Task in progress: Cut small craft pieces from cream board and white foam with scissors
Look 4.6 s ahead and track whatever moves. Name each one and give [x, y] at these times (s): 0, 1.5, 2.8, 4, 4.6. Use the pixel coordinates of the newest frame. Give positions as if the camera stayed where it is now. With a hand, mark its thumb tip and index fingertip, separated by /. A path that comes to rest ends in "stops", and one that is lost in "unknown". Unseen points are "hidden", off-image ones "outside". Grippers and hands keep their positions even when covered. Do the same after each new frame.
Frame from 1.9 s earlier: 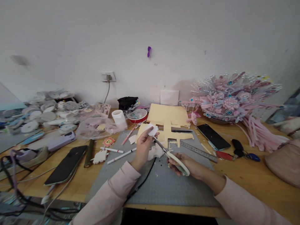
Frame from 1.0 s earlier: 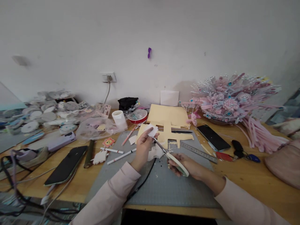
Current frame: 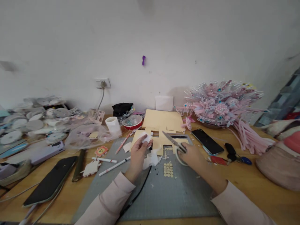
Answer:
white-handled scissors: [177, 145] [202, 132] [172, 160] [170, 158] [168, 159]
small white foam piece: [147, 138] [148, 138] [153, 141] [155, 139] [154, 139]
pink ribbon bow: [188, 122] [187, 123] [177, 133] stops
left hand: [148, 140]/[146, 135] [150, 141]/[150, 137] [158, 149]/[155, 139] [157, 148]/[155, 137] [156, 147]/[154, 136]
right hand: [179, 150]/[181, 152] [199, 136]/[201, 135] [172, 161]/[170, 160] [179, 166]/[177, 158] [175, 166]/[174, 159]

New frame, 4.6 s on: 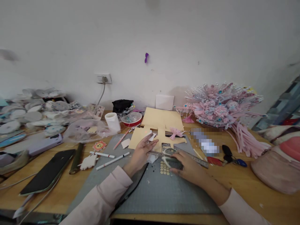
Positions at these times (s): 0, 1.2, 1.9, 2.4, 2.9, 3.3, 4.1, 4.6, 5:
white-handled scissors: [166, 157] [167, 156] [167, 156] [167, 156] [166, 157] [168, 156] [175, 156] [170, 160] [171, 160]
left hand: [154, 145]/[153, 134] [153, 146]/[152, 136] [153, 145]/[152, 136] [153, 146]/[153, 135] [153, 145]/[153, 134] [146, 137]/[148, 135] [152, 140]/[152, 137] [149, 140]/[150, 135] [151, 141]/[152, 135]
right hand: [172, 165]/[171, 157] [207, 132]/[203, 134] [212, 134]/[210, 140] [192, 141]/[191, 144] [171, 163]/[168, 155] [175, 162]/[171, 155] [180, 155]/[171, 166] [175, 164]/[168, 170] [174, 173]/[169, 173]

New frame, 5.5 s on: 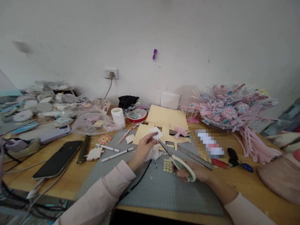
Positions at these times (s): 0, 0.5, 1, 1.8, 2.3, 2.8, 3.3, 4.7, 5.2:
right hand: [176, 175]/[173, 171] [175, 176]/[173, 173] [174, 176]/[172, 174] [173, 177]/[172, 175] [173, 174]/[173, 174] [175, 166]/[175, 169] [170, 168]/[175, 170] [170, 169]/[176, 172] [175, 164]/[175, 168]

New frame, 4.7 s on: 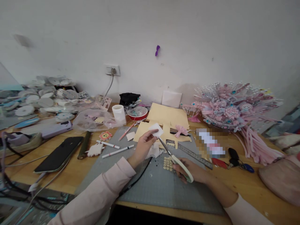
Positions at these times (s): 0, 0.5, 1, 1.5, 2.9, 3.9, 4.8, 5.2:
right hand: [171, 167]/[176, 170] [176, 162]/[176, 167] [172, 164]/[176, 168] [172, 165]/[174, 168] [174, 161]/[177, 166] [172, 162]/[175, 167] [173, 162]/[177, 166] [175, 159]/[178, 168]

